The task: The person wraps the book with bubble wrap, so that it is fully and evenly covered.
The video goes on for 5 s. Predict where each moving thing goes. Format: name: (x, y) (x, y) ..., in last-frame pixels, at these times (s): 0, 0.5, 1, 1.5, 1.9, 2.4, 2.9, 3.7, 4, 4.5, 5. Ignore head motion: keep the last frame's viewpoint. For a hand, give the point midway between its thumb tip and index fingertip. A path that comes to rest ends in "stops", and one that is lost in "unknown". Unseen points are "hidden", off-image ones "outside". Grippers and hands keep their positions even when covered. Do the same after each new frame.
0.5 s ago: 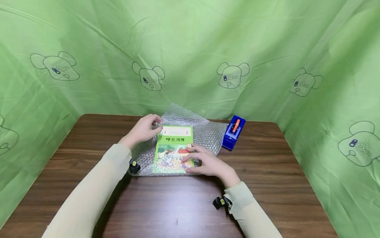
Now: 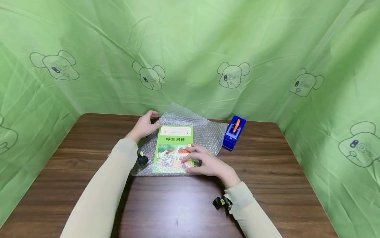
left hand: (157, 118) (161, 117) (167, 115) (171, 117) (171, 122) (169, 132) (170, 140) (170, 144) (172, 144) (174, 148) (173, 151)

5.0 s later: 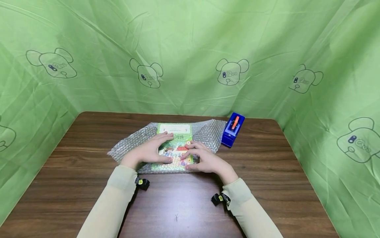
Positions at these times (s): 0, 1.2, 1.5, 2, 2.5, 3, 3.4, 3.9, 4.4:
right hand: (183, 166) (184, 165) (184, 165) (184, 163) (201, 151) (213, 147) (215, 149) (216, 147) (214, 140)

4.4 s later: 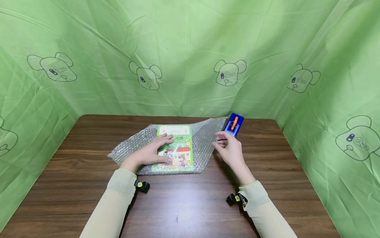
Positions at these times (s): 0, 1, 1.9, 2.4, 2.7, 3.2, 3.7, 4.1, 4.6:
right hand: (214, 140) (209, 146) (210, 144) (206, 142) (202, 141) (192, 138) (185, 139) (180, 141) (178, 143)

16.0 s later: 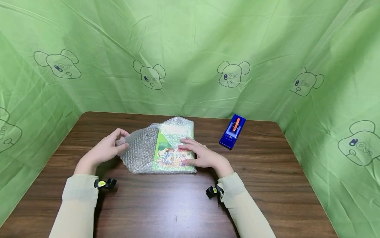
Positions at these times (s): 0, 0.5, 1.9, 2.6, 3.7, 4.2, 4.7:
clear bubble wrap sheet: (164, 147) (166, 146) (171, 147) (174, 146) stops
left hand: (126, 142) (132, 133) (146, 128) (162, 132) (165, 132) (176, 141) (178, 143)

